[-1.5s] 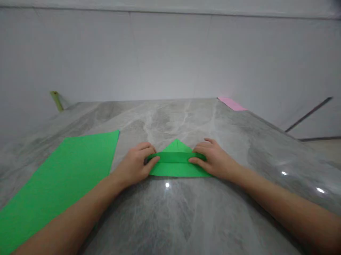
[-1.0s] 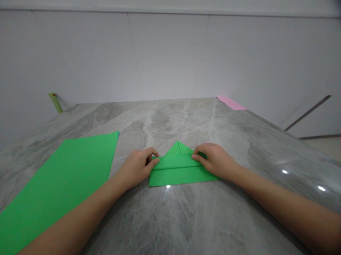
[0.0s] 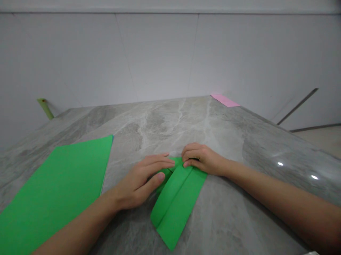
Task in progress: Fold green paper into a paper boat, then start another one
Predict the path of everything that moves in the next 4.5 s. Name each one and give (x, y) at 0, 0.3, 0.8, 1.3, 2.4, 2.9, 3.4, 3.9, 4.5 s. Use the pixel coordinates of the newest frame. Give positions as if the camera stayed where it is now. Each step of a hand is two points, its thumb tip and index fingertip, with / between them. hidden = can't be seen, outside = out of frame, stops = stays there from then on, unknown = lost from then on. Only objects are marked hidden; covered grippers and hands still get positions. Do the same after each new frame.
folded green paper: (176, 189) (183, 187) (177, 170) (176, 170) (174, 169) (174, 170) (173, 171) stops
left hand: (165, 178)/(176, 170) (170, 182)/(184, 170) (168, 180)/(175, 170) (166, 177)/(170, 167) (168, 176)/(170, 162) (166, 175)/(172, 161) (167, 161)/(173, 159) (167, 160)/(172, 156) (168, 161)/(171, 152)
right hand: (182, 164)/(186, 168) (182, 160)/(183, 162) (184, 162)/(179, 154) (178, 184)/(171, 160) (179, 185)/(168, 166) (180, 186)/(168, 167) (179, 187)/(172, 173) (179, 191)/(174, 174) (176, 189)/(169, 164)

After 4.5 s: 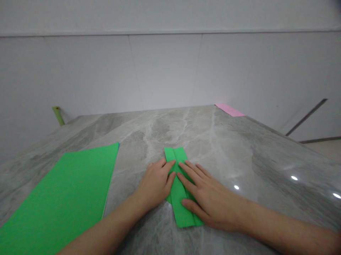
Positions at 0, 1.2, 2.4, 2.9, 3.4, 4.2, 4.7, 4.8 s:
left hand: (174, 172)/(177, 163) (173, 172)/(173, 161) (179, 190)/(176, 173) (179, 194)/(181, 182) (178, 195)/(178, 180) (176, 198)/(179, 172) (177, 199)/(176, 166) (177, 199)/(175, 166)
right hand: (182, 204)/(175, 175) (183, 172)/(175, 166) (202, 204)/(186, 202) (190, 187)/(181, 182) (183, 167)/(175, 160) (185, 167)/(175, 159) (184, 172)/(174, 164) (189, 182)/(177, 177)

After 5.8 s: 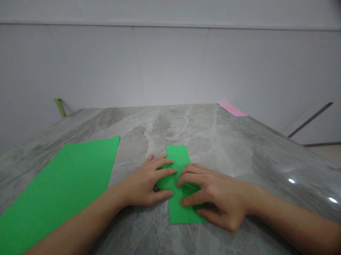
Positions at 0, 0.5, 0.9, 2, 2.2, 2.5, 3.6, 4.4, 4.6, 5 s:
folded green paper: (177, 180) (178, 182) (179, 182) (178, 184) (179, 183) (180, 184) (175, 179) (176, 157) (171, 158) (173, 166)
left hand: (169, 197)/(178, 174) (169, 198)/(178, 185) (170, 197)/(179, 186) (170, 191)/(179, 180) (169, 191)/(179, 180) (171, 201)/(182, 183) (154, 157)/(148, 173) (160, 157)/(160, 153) (136, 142)/(144, 140) (173, 199)/(178, 176)
right hand: (204, 215)/(183, 213) (193, 206)/(180, 203) (186, 180)/(181, 183) (182, 170)/(176, 170) (183, 163)/(176, 158) (186, 157)/(181, 149) (185, 188)/(171, 179) (193, 164)/(192, 164) (197, 160)/(190, 159) (187, 178)/(177, 172)

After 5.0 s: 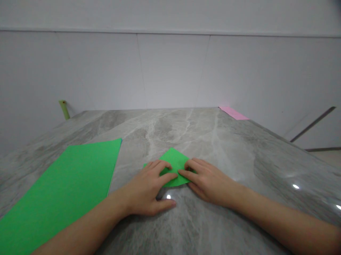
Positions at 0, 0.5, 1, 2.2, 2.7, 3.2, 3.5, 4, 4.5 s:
folded green paper: (175, 169) (176, 162) (175, 166) (176, 174) stops
left hand: (174, 203)/(179, 179) (164, 173)/(170, 168) (161, 167)/(161, 172) (170, 188)/(157, 193) (168, 187)/(156, 190) (166, 187)/(156, 189) (165, 187)/(155, 190) (165, 189)/(153, 190) (165, 189)/(151, 190)
right hand: (188, 181)/(179, 176) (189, 169)/(184, 170) (193, 163)/(193, 169) (190, 169)/(194, 172) stops

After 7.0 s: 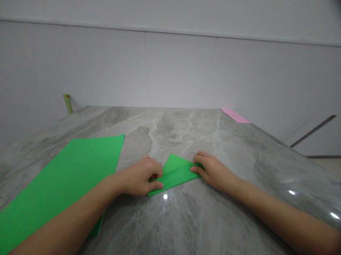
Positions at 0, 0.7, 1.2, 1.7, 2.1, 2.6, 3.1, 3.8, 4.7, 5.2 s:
left hand: (164, 188)/(152, 184) (163, 185)/(176, 168) (162, 184)/(174, 186) (157, 185)/(167, 196) (151, 185)/(162, 198) (145, 186)/(157, 200) (157, 189)/(163, 193) (164, 187)/(165, 189) (170, 184)/(167, 186) (161, 186)/(168, 186)

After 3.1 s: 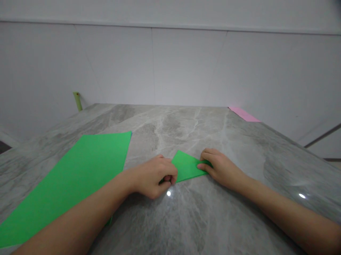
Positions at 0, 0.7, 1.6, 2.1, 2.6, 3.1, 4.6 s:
folded green paper: (183, 168) (184, 167) (184, 166) (184, 167) (183, 167) (185, 164) (189, 161)
left hand: (165, 184)/(171, 188) (172, 182)/(172, 185) (177, 180)/(174, 182) (168, 182)/(175, 182) (156, 187)/(176, 182) (170, 195)/(182, 191) (179, 190)/(181, 197)
right hand: (199, 164)/(204, 168) (198, 164)/(203, 167) (199, 164)/(204, 167) (199, 164)/(203, 167) (199, 163)/(202, 166) (205, 152)/(200, 143) (193, 188)/(194, 191)

